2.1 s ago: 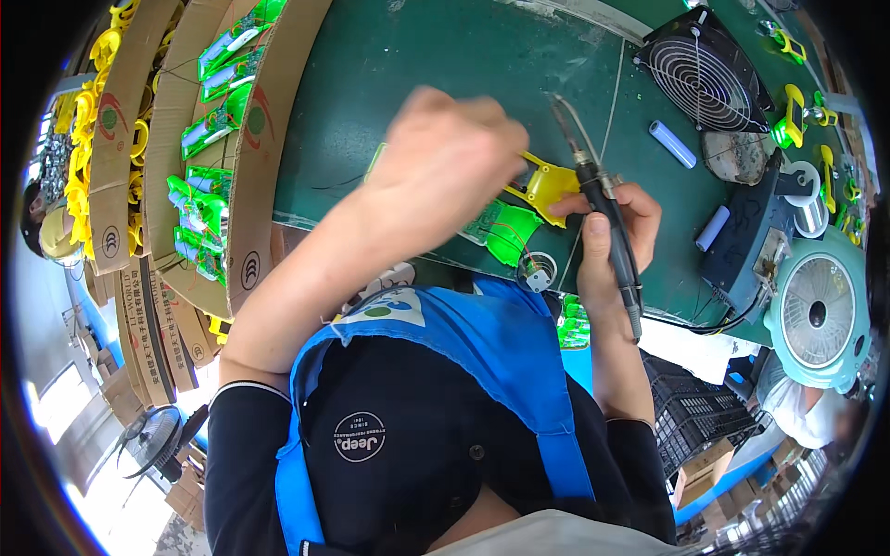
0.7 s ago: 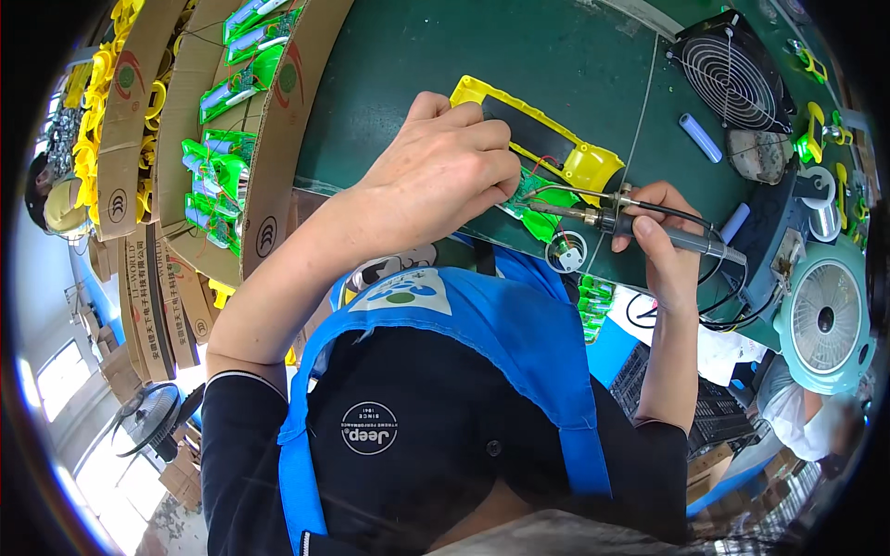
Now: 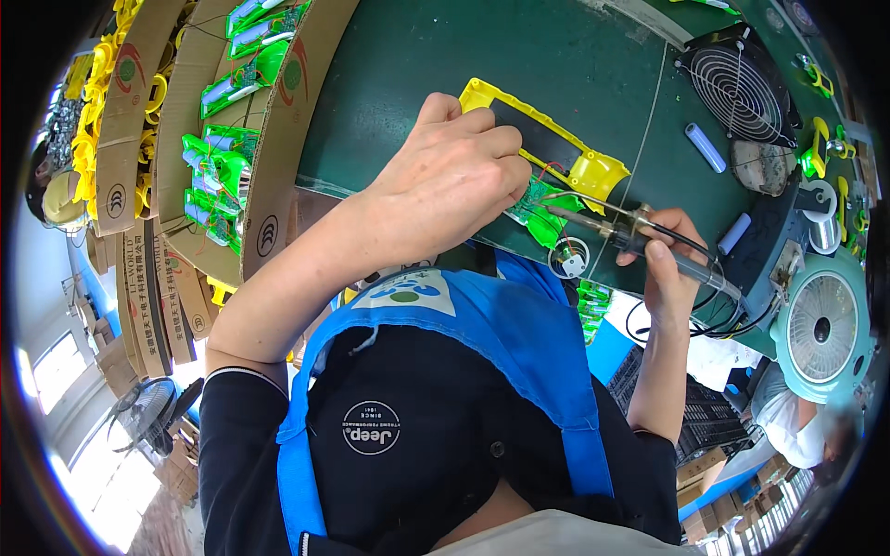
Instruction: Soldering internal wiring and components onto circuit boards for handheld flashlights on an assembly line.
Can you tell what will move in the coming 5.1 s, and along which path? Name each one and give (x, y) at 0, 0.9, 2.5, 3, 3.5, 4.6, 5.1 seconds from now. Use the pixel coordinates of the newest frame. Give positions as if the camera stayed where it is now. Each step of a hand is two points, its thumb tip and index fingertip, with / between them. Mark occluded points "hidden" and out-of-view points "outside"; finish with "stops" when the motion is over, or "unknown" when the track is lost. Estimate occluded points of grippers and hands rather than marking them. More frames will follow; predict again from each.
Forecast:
soldering iron: (637, 239) (689, 230) (698, 186) (704, 195) (695, 196) (695, 190) (706, 206)
green flashlight body with circuit board: (520, 199) outside stops
yellow flashlight cover with solar panel: (542, 140) (529, 156) outside stops
bunch of yellow flashlight covers: hidden hidden (121, 46) (129, 24) (133, 15) (131, 27) hidden
left hand: (500, 192)/(500, 191) (471, 163)/(489, 127) unknown
right hand: (646, 242)/(642, 225) (711, 251)/(697, 223) (719, 224)/(704, 203) (720, 226)/(701, 216) (716, 223)/(702, 209) (716, 220)/(699, 207) (721, 237)/(704, 222)

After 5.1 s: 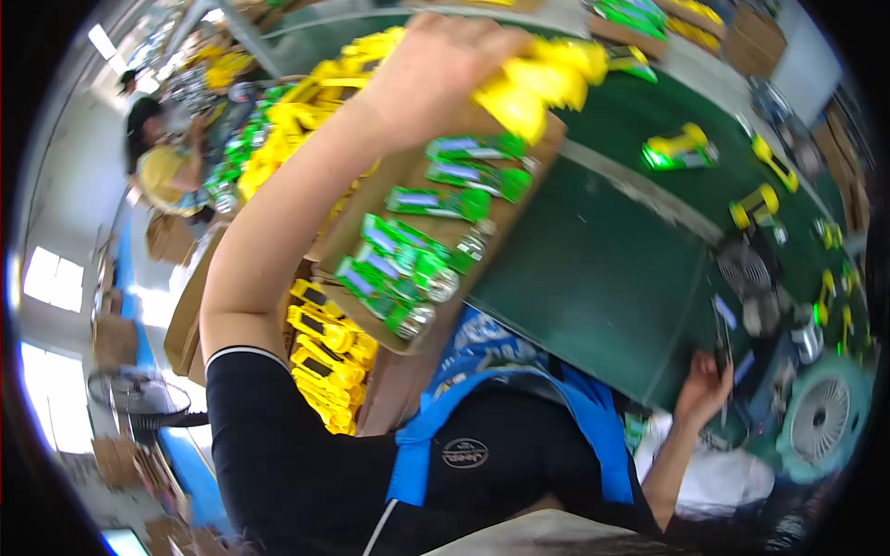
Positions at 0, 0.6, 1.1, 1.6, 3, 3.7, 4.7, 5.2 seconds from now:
soldering iron: (722, 347) (721, 367) (721, 365) (730, 343) (691, 376) (669, 367) (682, 361) (699, 311)
bunch of yellow flashlight covers: (521, 81) (645, 230) (646, 226) stops
yellow flashlight cover with solar panel: hidden hidden (662, 212) (638, 283) stops
green flashlight body with circuit board: (403, 253) (403, 253) (403, 253) (403, 253) (616, 317) (605, 314) stops
left hand: (489, 91)/(528, 45) (650, 251)/(665, 199) (644, 197)/(658, 190) (525, 261)/(546, 251) (588, 332)/(608, 318) (602, 322)/(609, 317) stops
right hand: (732, 367)/(720, 359) (736, 378)/(723, 366) (736, 375)/(726, 361) (739, 367)/(728, 347) (705, 383)/(700, 371) (673, 365)/(677, 362) (688, 361)/(689, 356) (700, 320)/(709, 311)

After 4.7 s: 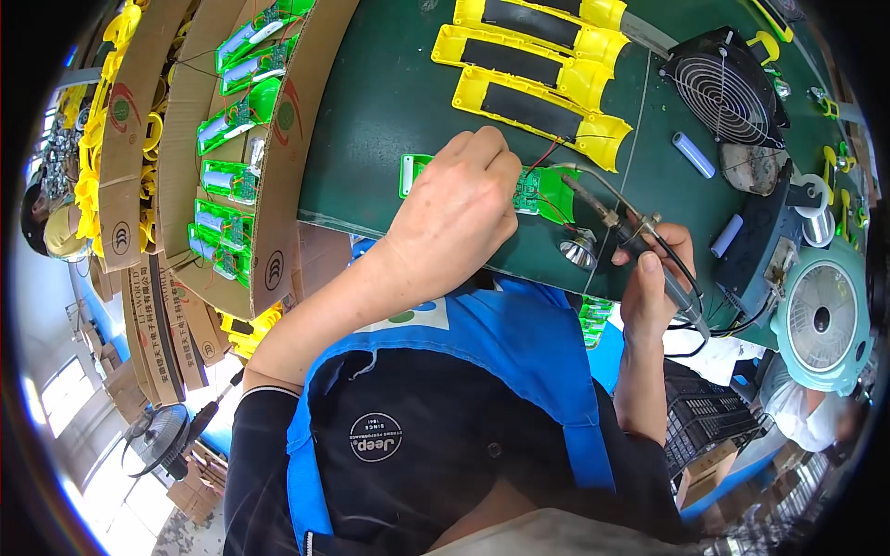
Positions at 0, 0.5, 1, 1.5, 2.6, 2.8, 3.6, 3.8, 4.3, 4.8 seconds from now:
soldering iron: (636, 243) (656, 168) (649, 138) (617, 173) (620, 193) (621, 192) (631, 192) (627, 183) (632, 188) (635, 189)
yellow flashlight cover with solar panel: (540, 115) (540, 115) (537, 116) (560, 156) (549, 160) (548, 160) (553, 160) stops
green flashlight body with circuit board: (489, 185) (492, 184) (453, 190) stops
left hand: (495, 194)/(497, 186) (493, 194)/(497, 184) (537, 161)/(528, 145) (470, 123)/(470, 124) (507, 130)/(504, 128) (508, 128)/(506, 128) (510, 128)/(506, 130) (508, 129)/(504, 131) stops
right hand: (645, 248)/(648, 233) (659, 186)/(675, 168) (625, 148)/(655, 123) (601, 191)/(625, 170) (622, 189)/(624, 183) (620, 188)/(624, 183) (643, 197)/(644, 185) (642, 197)/(645, 186) (650, 200)/(650, 187) (650, 206)/(654, 190)

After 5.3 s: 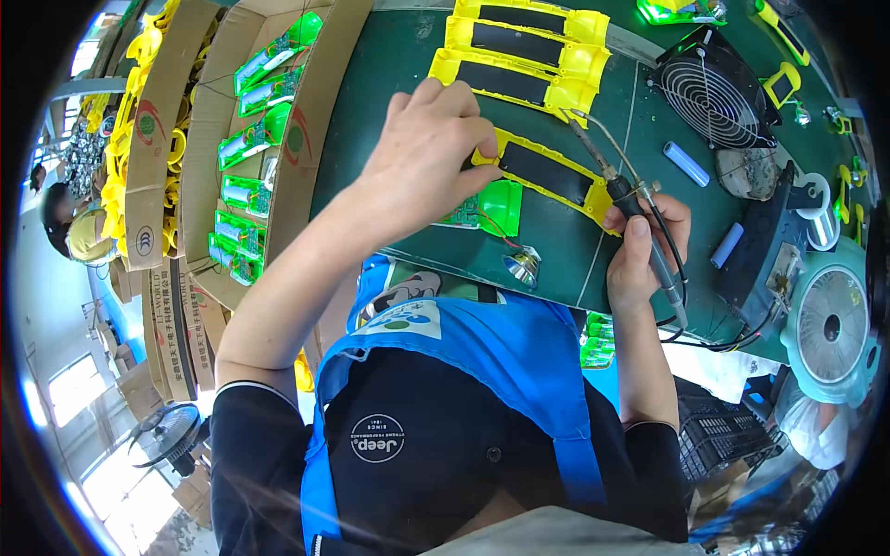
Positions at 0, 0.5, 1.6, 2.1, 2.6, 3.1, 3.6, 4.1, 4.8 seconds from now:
soldering iron: (626, 199) (620, 180) (642, 224) (644, 218) (625, 217) (664, 218) (629, 234) (615, 249) (624, 257)
yellow flashlight cover with solar panel: (548, 175) (535, 181) (528, 182) stops
green flashlight body with circuit board: (445, 207) (445, 207) (445, 207) (445, 207) (445, 207) (445, 207) (496, 227) stops
left hand: (481, 164)/(479, 155) (542, 203)/(549, 196) (528, 192)/(526, 193) (530, 192)/(528, 193) (532, 194)/(528, 186) (411, 239)/(417, 218) (475, 229)/(472, 226) (481, 227)/(481, 225) (481, 230)/(481, 227)
right hand: (634, 217)/(643, 201) (634, 195)/(633, 173) (643, 222)/(647, 213) (640, 248)/(661, 218) (620, 242)/(641, 214) (674, 238)/(677, 211) (647, 240)/(640, 223) (622, 238)/(615, 229) (633, 252)/(630, 238)

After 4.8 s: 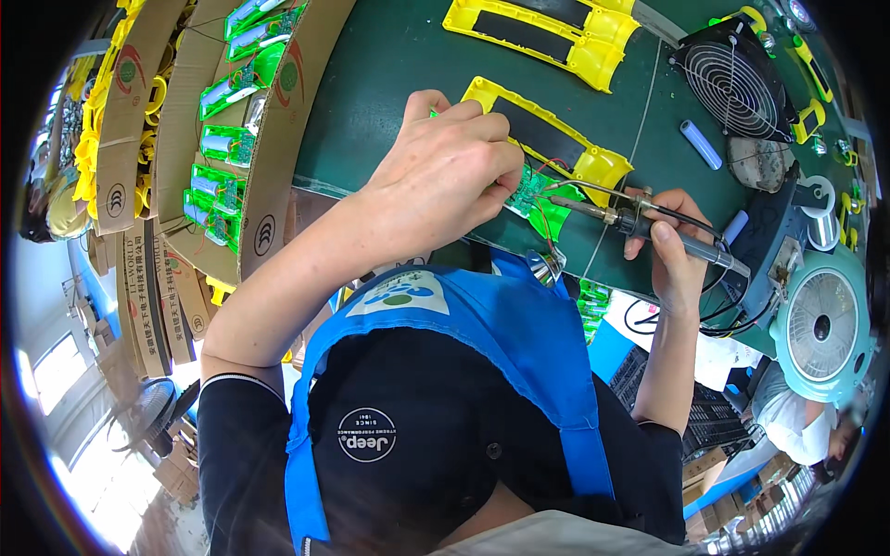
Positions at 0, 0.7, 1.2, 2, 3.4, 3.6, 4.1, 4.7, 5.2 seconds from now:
soldering iron: (640, 227) (640, 228) (667, 183) (663, 133) (641, 117) (655, 106) (717, 231) (642, 233) (633, 233)
yellow flashlight cover with solar panel: (544, 138) (544, 138) (544, 138) (513, 160) outside outside hidden hidden hidden
yellow flashlight cover with solar panel: (531, 39) (531, 39) (531, 39) (559, 79) (564, 90) (562, 75) (568, 83) stops
green flashlight body with circuit board: (509, 182) (509, 179) (510, 176) (490, 188) outside outside hidden hidden hidden
green flashlight body with circuit board: (217, 185) (217, 185) (217, 185) (217, 185) (226, 182) (183, 181) (499, 165) (509, 153) (508, 150)
left hand: (492, 183)/(493, 180) (494, 183)/(495, 180) (495, 181)/(498, 177) (427, 199)/(474, 168) (219, 187)/(217, 163) (179, 195)/(168, 169) (454, 163)/(464, 133) (520, 164)/(525, 157) (513, 167)/(512, 162)
right hand: (651, 222)/(645, 208) (654, 224)/(648, 209) (684, 203)/(682, 174) (642, 136)/(669, 113) (631, 126)/(651, 97) (645, 119)/(665, 91) (726, 263)/(729, 233) (657, 237)/(653, 221) (647, 233)/(646, 224)

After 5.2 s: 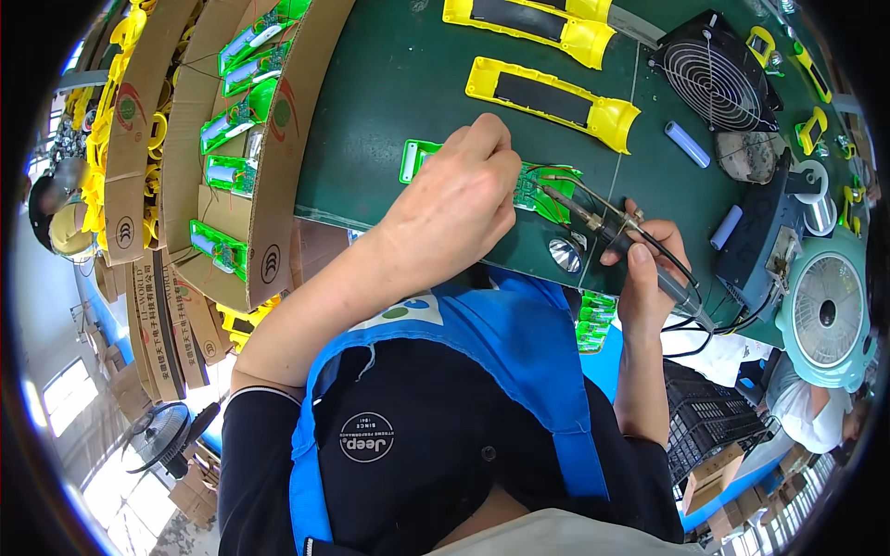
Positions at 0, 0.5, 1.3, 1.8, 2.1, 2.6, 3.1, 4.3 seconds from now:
soldering iron: (623, 243) (608, 245) (625, 242) (671, 189) (652, 138) (630, 167) (623, 180) (628, 184)
yellow flashlight cover with solar panel: (549, 101) (549, 101) (549, 101) (549, 101) (544, 99) (559, 146) (559, 152) (555, 153)
green flashlight body with circuit board: (491, 177) (491, 177) (491, 177) (466, 185) (452, 186) stops
left hand: (499, 191)/(497, 186) (495, 185)/(495, 183) (494, 185)/(493, 182) (471, 194)/(468, 181) (553, 215)/(549, 203) (476, 116)/(477, 110) (502, 117)/(505, 115) (503, 115)/(503, 114)
right hand: (635, 242)/(635, 233) (613, 243)/(619, 237) (634, 244)/(636, 231) (669, 212)/(687, 187) (640, 143)/(662, 117) (628, 185)/(644, 160) (628, 170)/(624, 167) (641, 187)/(641, 177)

